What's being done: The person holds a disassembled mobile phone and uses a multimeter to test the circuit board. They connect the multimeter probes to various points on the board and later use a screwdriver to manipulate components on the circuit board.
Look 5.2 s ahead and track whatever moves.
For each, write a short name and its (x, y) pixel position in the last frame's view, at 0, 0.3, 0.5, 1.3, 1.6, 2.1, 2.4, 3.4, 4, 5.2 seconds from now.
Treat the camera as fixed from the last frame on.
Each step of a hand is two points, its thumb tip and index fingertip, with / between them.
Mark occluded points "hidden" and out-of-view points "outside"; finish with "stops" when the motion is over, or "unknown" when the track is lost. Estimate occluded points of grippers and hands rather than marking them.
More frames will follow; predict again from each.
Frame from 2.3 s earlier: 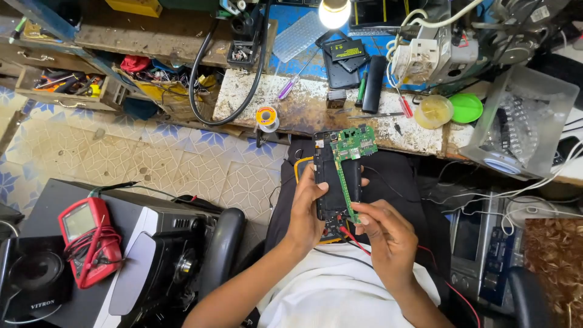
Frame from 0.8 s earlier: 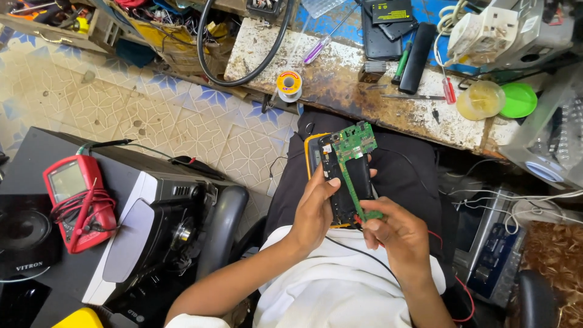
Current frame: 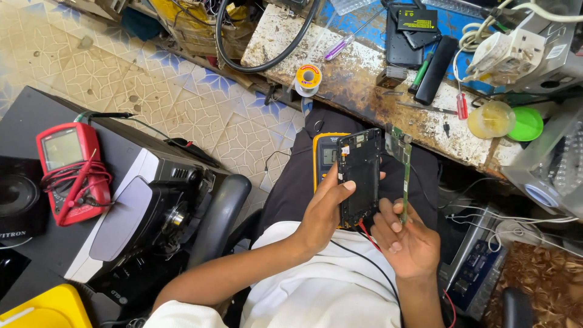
green L-shaped circuit board: (402, 157) (398, 159) (378, 153) (365, 154) (364, 154) (361, 152) (361, 153) (359, 150) (355, 150) (349, 155)
left hand: (353, 183)/(367, 156) (352, 182)/(368, 158) (351, 180)/(368, 156) (353, 179)/(369, 155) (356, 179)/(370, 156) (357, 177)/(368, 155) (366, 192)/(371, 160) (362, 184)/(369, 154) (365, 192)/(369, 155) (337, 163)/(360, 158)
right hand: (405, 220)/(398, 211) (403, 221)/(391, 215) (387, 226)/(378, 210) (369, 226)/(363, 210) (366, 226)/(363, 207) (362, 224)/(366, 205) (354, 228)/(364, 209) (369, 226)/(369, 211) (376, 220)/(371, 213) (361, 217)/(354, 212)

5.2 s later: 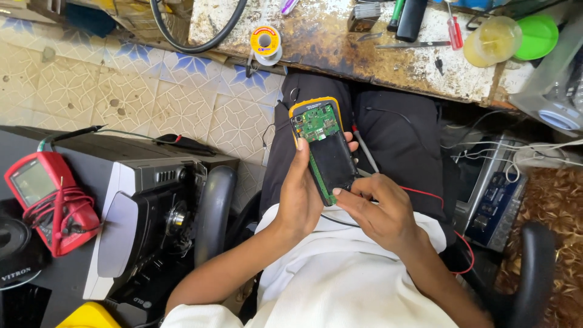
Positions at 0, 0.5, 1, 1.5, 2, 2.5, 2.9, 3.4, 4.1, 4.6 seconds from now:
green L-shaped circuit board: (317, 129) (320, 133) (344, 135) (457, 126) (439, 132) (402, 165) (386, 164) (351, 163) (315, 170) (326, 145)
black phone frame: (327, 157) (330, 160) (336, 169) (336, 161) (333, 154) (343, 166) (348, 167) (349, 143) (345, 162) (346, 150)
left hand: (304, 141)/(333, 128) (295, 140)/(342, 135) (313, 139)/(354, 145) (310, 132)/(352, 135) (305, 126)/(347, 130) (341, 155)/(339, 133) (343, 162)/(328, 144) (352, 170)/(365, 154) (315, 138)/(326, 124) (333, 151)/(345, 146)
right hand: (341, 196)/(333, 191) (339, 207)/(334, 195) (372, 198)/(373, 190) (544, 158)/(536, 142) (532, 148)/(517, 137) (462, 146)/(452, 145) (434, 140)/(426, 141) (386, 148)/(376, 145) (336, 203)/(337, 204) (347, 183)/(344, 180)

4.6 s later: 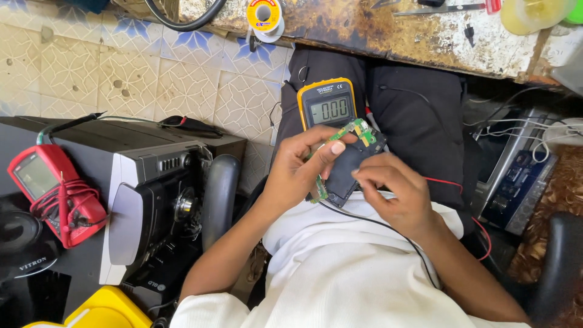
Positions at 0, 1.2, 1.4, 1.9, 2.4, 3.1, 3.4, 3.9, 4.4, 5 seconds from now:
green L-shaped circuit board: (333, 138) (368, 182) (368, 179) (372, 177) (370, 175) (371, 178) (372, 177) (377, 181) (377, 177) (377, 173)
left hand: (342, 146)/(355, 139) (364, 184)/(376, 188) (366, 180)/(378, 183) (367, 180)/(379, 183) (365, 179)/(377, 181) (367, 179)/(379, 180) (364, 179)/(376, 180) (371, 185)/(380, 173) (366, 181)/(376, 172) (360, 178)/(365, 164)
right hand: (357, 177)/(354, 175) (399, 175)/(395, 175) (398, 174)/(395, 174) (410, 173)/(407, 166) (406, 173)/(401, 157) (407, 172)/(397, 161) (409, 174)/(394, 164) (411, 170)/(398, 164) (404, 178)/(408, 170) (402, 178)/(405, 171)

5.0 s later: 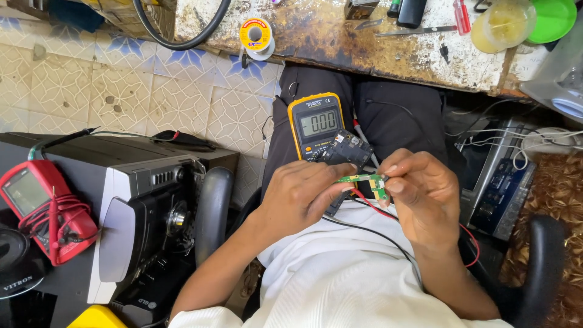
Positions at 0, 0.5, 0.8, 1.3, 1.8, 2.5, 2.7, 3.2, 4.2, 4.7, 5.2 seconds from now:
green L-shaped circuit board: (366, 180) (366, 176) (366, 176) (366, 177) (367, 180) (337, 176) (329, 175) (326, 179) (326, 179) (330, 181) (338, 179)
left hand: (351, 186)/(354, 172) (349, 183)/(351, 165) (349, 182)/(352, 164) (348, 183)/(352, 164) (350, 186)/(352, 167) (356, 192)/(349, 183) (352, 189)/(344, 180) (353, 186)/(351, 178) stops
right hand: (389, 185)/(392, 179) (396, 174)/(392, 169) (395, 172)/(391, 169) (390, 178)/(387, 172) (391, 175)/(381, 175) (374, 183)/(363, 183) (368, 185)/(356, 185) (362, 188)/(356, 183) (367, 188)/(360, 186) (364, 188)/(358, 185) (373, 184)/(366, 181)

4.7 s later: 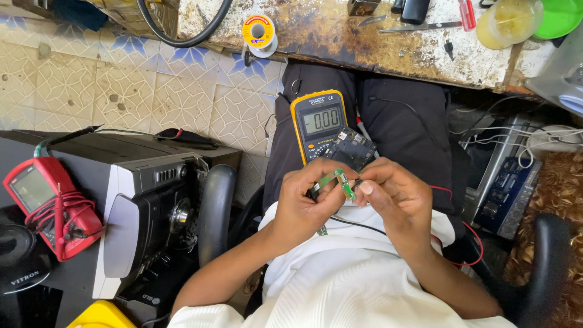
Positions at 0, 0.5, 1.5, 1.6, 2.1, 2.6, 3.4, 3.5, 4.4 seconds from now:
green L-shaped circuit board: (332, 178) (340, 175) (368, 176) (368, 175) (368, 173) (368, 175) (374, 190) stops
left hand: (351, 184)/(354, 176) (352, 185)/(352, 173) (351, 180)/(355, 173) (352, 179)/(356, 172) (351, 180)/(354, 171) (354, 187)/(354, 176) (357, 199)/(364, 185) (357, 199)/(364, 185) (363, 199)/(368, 188)
right hand: (366, 184)/(360, 182) (376, 181)/(368, 178) (390, 180)/(387, 173) (390, 180)/(385, 173) (389, 182)/(396, 175) (390, 178)/(398, 173) (398, 188)/(399, 185) (397, 188)/(398, 185) (391, 199)/(395, 185)

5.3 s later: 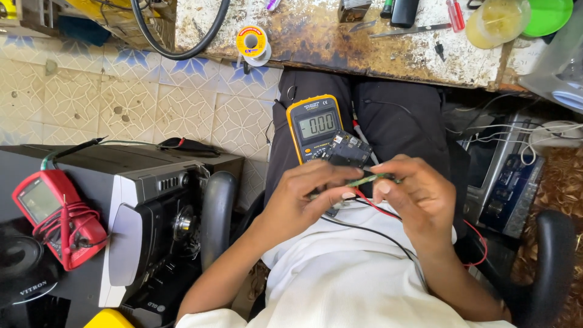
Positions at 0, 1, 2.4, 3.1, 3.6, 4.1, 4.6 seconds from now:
green L-shaped circuit board: (360, 181) (377, 107) (323, 125) (326, 126) (323, 127) (320, 128) (318, 127)
black phone frame: (345, 154) (346, 175) (318, 164) stops
left hand: (349, 192)/(358, 177) (339, 179)/(320, 177) (306, 154)/(318, 117) (306, 159)/(319, 122) (305, 158)/(316, 121) (307, 158)/(319, 121) (307, 159)/(322, 122)
right hand: (381, 183)/(377, 170) (409, 179)/(390, 140) (341, 189)/(330, 172) (341, 189)/(327, 175) (338, 189)/(325, 175) (332, 188)/(321, 172) (332, 185)/(323, 171)

